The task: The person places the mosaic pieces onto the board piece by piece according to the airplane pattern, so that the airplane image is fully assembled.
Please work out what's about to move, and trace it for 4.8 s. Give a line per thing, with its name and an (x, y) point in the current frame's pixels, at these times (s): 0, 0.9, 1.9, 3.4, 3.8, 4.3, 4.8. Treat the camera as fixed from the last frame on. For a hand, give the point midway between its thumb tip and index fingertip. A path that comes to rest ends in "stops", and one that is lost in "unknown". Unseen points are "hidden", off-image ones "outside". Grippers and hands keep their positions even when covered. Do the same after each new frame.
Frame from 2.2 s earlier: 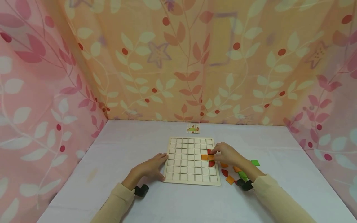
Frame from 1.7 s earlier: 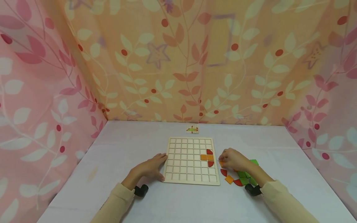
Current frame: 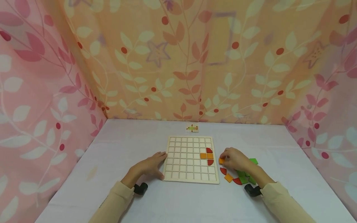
orange square tile: (222, 161) (209, 159) (204, 162) stops
right hand: (220, 163) (208, 162) (202, 164) (224, 158) (232, 158) (238, 160) (238, 160)

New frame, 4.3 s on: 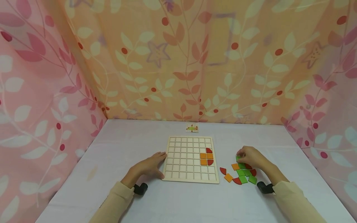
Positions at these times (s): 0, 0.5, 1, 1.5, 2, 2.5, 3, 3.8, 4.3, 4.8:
green square tile: (239, 158) (239, 158) (240, 158) (240, 158) (237, 156) (225, 152) (210, 152) (197, 154) stops
right hand: (237, 160) (238, 160) (239, 160) (239, 160) (237, 159) (223, 155) (209, 154) (196, 156) (195, 157) (199, 155)

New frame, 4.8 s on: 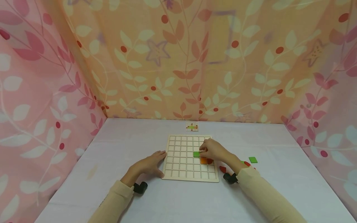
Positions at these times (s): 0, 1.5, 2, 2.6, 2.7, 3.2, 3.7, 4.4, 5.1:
green square tile: (253, 160) (253, 160) (253, 160) (253, 160) (253, 160) (246, 157) (229, 155) (207, 156) (198, 158)
right hand: (199, 154) (238, 155) (250, 161) (253, 162) (253, 163) (246, 160) (227, 157) (205, 157) (195, 161)

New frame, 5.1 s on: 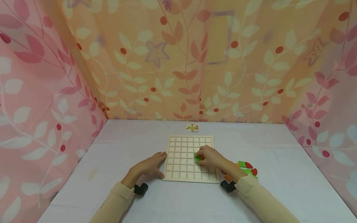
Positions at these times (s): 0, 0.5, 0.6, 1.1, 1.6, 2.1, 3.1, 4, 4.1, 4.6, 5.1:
green square tile: (242, 164) (242, 164) (242, 164) (242, 164) (242, 164) (242, 164) (242, 164) (242, 163) (241, 163) (227, 157) (209, 153)
right hand: (196, 162) (195, 163) (196, 163) (196, 164) (196, 162) (215, 158) (241, 166) (240, 166) (240, 165) (225, 159) (207, 154)

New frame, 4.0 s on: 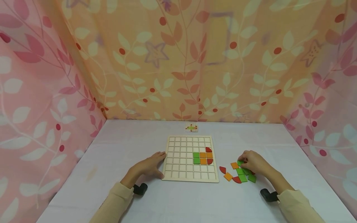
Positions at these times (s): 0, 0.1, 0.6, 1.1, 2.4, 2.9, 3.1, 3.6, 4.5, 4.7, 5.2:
green square tile: (240, 163) (240, 162) (226, 156) (208, 152) (189, 154) stops
right hand: (239, 166) (239, 165) (224, 158) (206, 154) (188, 157) (199, 149) (206, 150) (223, 155) (244, 177) (247, 180) (252, 182)

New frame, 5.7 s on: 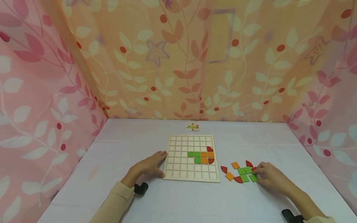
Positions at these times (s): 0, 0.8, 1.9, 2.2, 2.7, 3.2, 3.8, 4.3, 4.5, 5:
green square tile: (254, 178) (253, 177) (253, 175) (252, 174) (246, 168) (229, 162) (211, 158) (200, 157) (197, 157) (192, 159)
right hand: (255, 181) (252, 181) (252, 179) (251, 177) (244, 171) (228, 165) (210, 160) (199, 159) (195, 159) (190, 162)

